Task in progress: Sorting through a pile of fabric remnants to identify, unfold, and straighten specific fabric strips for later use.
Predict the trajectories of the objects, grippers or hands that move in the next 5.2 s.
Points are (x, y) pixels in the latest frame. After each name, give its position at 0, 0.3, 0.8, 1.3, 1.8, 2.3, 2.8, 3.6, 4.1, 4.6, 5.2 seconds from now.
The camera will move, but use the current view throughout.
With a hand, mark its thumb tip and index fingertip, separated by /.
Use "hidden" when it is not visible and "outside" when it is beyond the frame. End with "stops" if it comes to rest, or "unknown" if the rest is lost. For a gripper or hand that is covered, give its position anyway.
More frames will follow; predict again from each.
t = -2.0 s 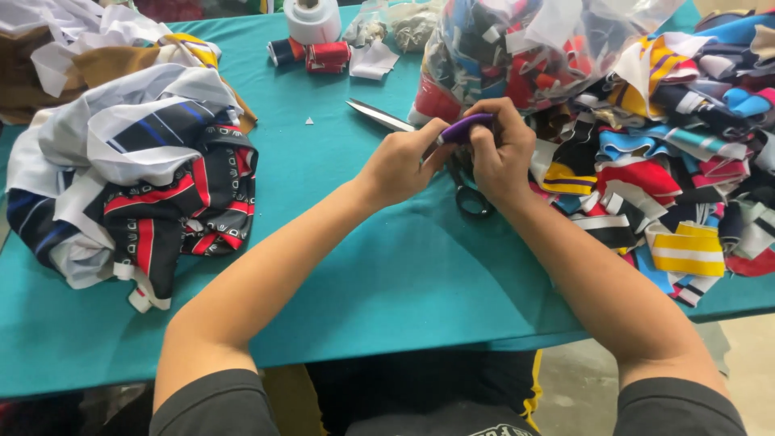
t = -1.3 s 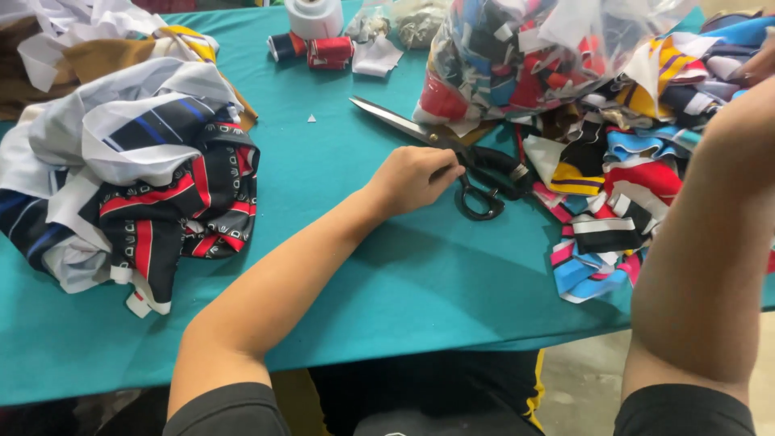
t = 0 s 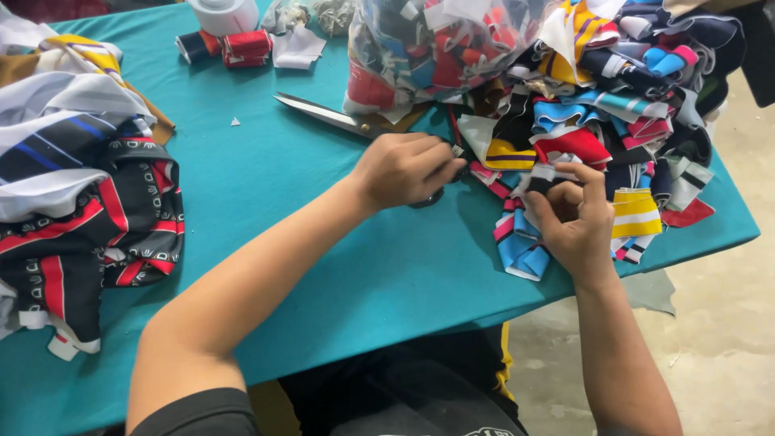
blue and pink striped fabric strip: (493, 179) (493, 179) (493, 179) (493, 179) (461, 202) (403, 212) (337, 198) (364, 173) (356, 199) (307, 173) (325, 176)
yellow fabric strip with purple stripes: (509, 155) (514, 152) (465, 151) (455, 158) (532, 132) stops
left hand: (459, 161)/(445, 162) (490, 159)/(496, 150) (395, 192)/(389, 196) (405, 190)/(400, 192) (475, 193)/(477, 181) (395, 190)/(403, 185) (294, 180)/(304, 179) (304, 192)/(318, 182) (326, 211)/(336, 195) (196, 144)/(227, 154) (272, 165)/(271, 161)
right hand: (532, 189)/(555, 164) (520, 196)/(534, 180) (512, 199)/(517, 200) (512, 205)/(528, 171) (518, 205)/(533, 174) (513, 207)/(518, 192) (469, 214)/(477, 191) (428, 141)/(437, 136) (365, 191)/(345, 177) (368, 172)/(363, 173) (339, 189)/(323, 157)

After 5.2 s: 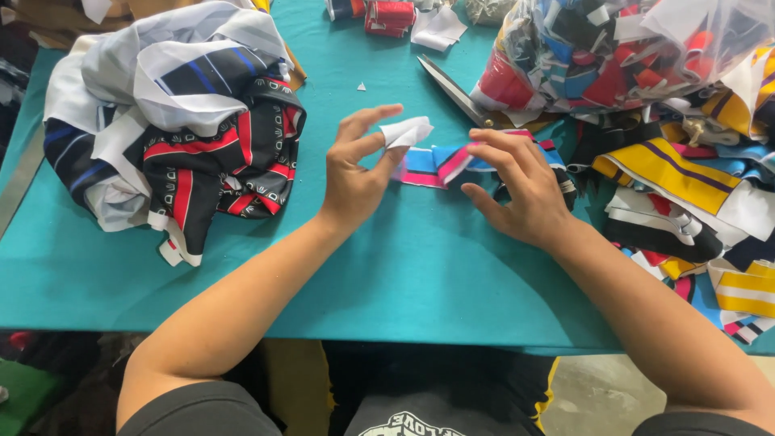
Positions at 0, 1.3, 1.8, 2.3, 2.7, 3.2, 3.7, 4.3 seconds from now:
blue and pink striped fabric strip: (442, 165) (445, 193) (444, 182) (473, 173) (463, 171) (452, 176) (432, 150) (464, 176)
left hand: (405, 142)/(407, 138) (436, 196)/(445, 185) (407, 166)/(410, 172) (467, 192)/(477, 144) (469, 182)/(479, 159) (463, 162)/(480, 153) (411, 101)/(417, 90) (429, 128)/(443, 123)
right hand: (462, 182)/(463, 148) (496, 172)/(493, 167) (501, 196)/(479, 170) (515, 182)/(501, 166) (530, 182)/(496, 148) (509, 176)/(498, 154) (496, 190)/(487, 173) (518, 196)/(520, 193)

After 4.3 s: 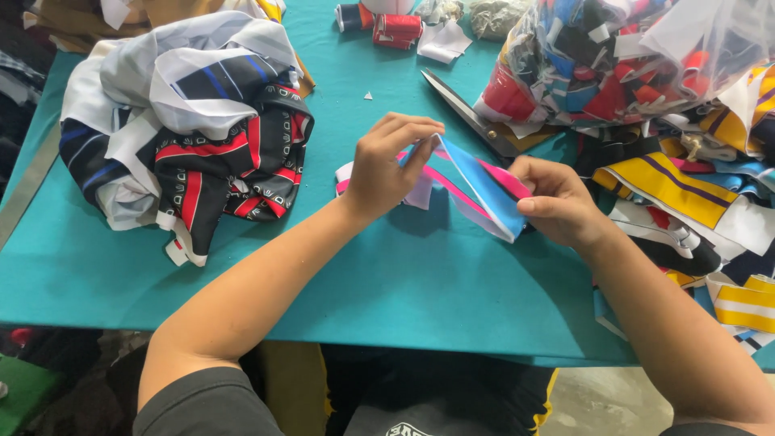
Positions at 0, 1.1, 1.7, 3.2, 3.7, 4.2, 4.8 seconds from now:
blue and pink striped fabric strip: (466, 184) (464, 202) (481, 193) (494, 204) (496, 213) (495, 221) (497, 207)
left hand: (433, 137)/(447, 132) (454, 164)/(479, 168) (469, 155)/(495, 155) (484, 163)/(516, 148) (491, 176)/(524, 161) (502, 175)/(549, 167) (494, 154)/(540, 148)
right hand: (518, 205)/(521, 203) (484, 208)/(479, 189) (492, 193)/(483, 191) (513, 192)/(503, 201) (508, 197)/(498, 191) (517, 181)/(507, 187) (498, 194)/(504, 138)

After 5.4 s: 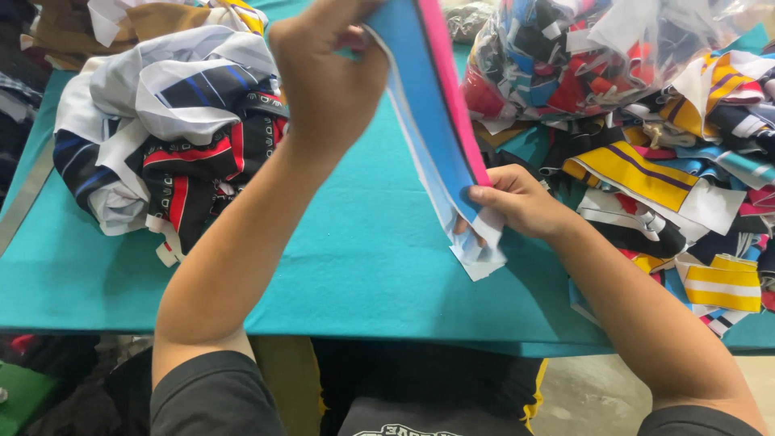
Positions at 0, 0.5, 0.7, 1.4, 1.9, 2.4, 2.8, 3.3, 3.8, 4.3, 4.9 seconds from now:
blue and pink striped fabric strip: (436, 115) (378, 130) (383, 193) (371, 198) (402, 208) (409, 208) (410, 203) (407, 176) (392, 154) (409, 169) (389, 178)
large black-handled scissors: (490, 157) (490, 157) (490, 157) (490, 157) (463, 140) (465, 132) stops
left hand: (367, 40)/outside (278, 75)/(299, 33) (299, 130)/(329, 101) (292, 195)/(318, 147) (410, 219)/(420, 207) (404, 208)/(402, 198) (386, 185)/(388, 184) (350, 136)/(352, 134) (320, 122)/(325, 117) (366, 154)/(374, 139) (448, 198)/(445, 188)
right hand: (473, 196)/(457, 214) (453, 199)/(452, 214) (464, 214)/(465, 213) (513, 163)/(487, 147) (503, 205)/(477, 181) (524, 222)/(510, 183) (478, 244)/(473, 206) (468, 221)/(466, 211) (468, 178)/(467, 193) (466, 173)/(454, 183) (460, 188)/(448, 189)

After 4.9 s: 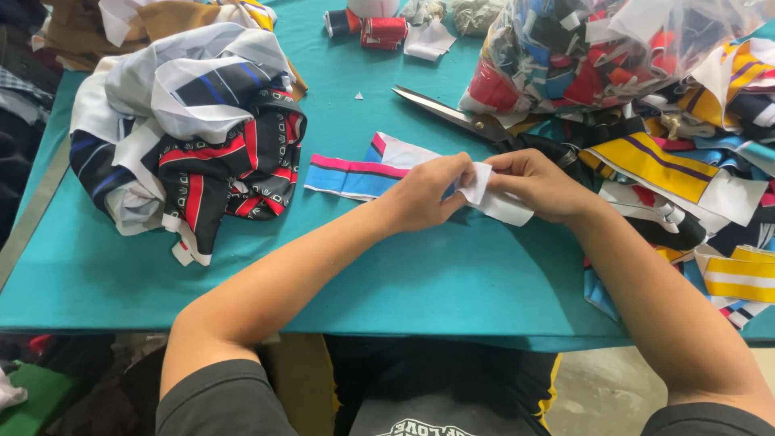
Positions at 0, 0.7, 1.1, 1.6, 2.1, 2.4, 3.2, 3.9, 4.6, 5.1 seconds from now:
blue and pink striped fabric strip: (406, 173) (411, 164) (446, 154) (452, 158) (449, 166) (441, 173) (453, 161) (468, 205) (478, 193) (481, 208)
left hand: (465, 193)/(463, 183) (461, 159)/(461, 143) (453, 146)/(462, 144) (454, 148)/(467, 148) (455, 158)/(473, 164) (466, 166)/(473, 153) (461, 170)/(457, 140) (299, 211)/(277, 218) (325, 172)/(309, 160) (331, 193)/(318, 173)
right hand: (478, 183)/(466, 184) (492, 159)/(492, 158) (511, 133)/(509, 127) (521, 126)/(513, 129) (507, 137)/(506, 137) (472, 170)/(469, 167) (510, 139)/(507, 146) (655, 177)/(657, 175) (641, 200)/(642, 194) (645, 202)/(650, 197)

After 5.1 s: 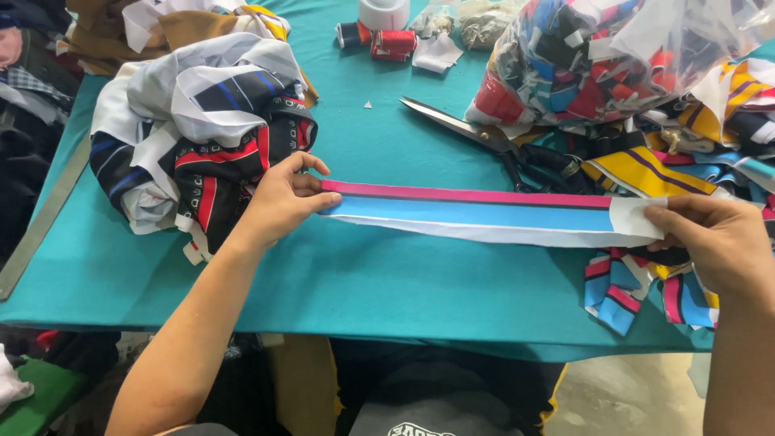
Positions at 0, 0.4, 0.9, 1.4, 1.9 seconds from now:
blue and pink striped fabric strip: (484, 214) (484, 216) (485, 227) (492, 229) (498, 221)
left hand: (340, 197)/(327, 178) (342, 211)/(343, 210) (345, 212)/(337, 198) (349, 216)/(345, 197) (349, 214)/(348, 194)
right hand: (645, 211)/(650, 207) (642, 209)/(645, 203) (639, 227)/(651, 217) (645, 219)/(650, 213) (653, 214)/(662, 205)

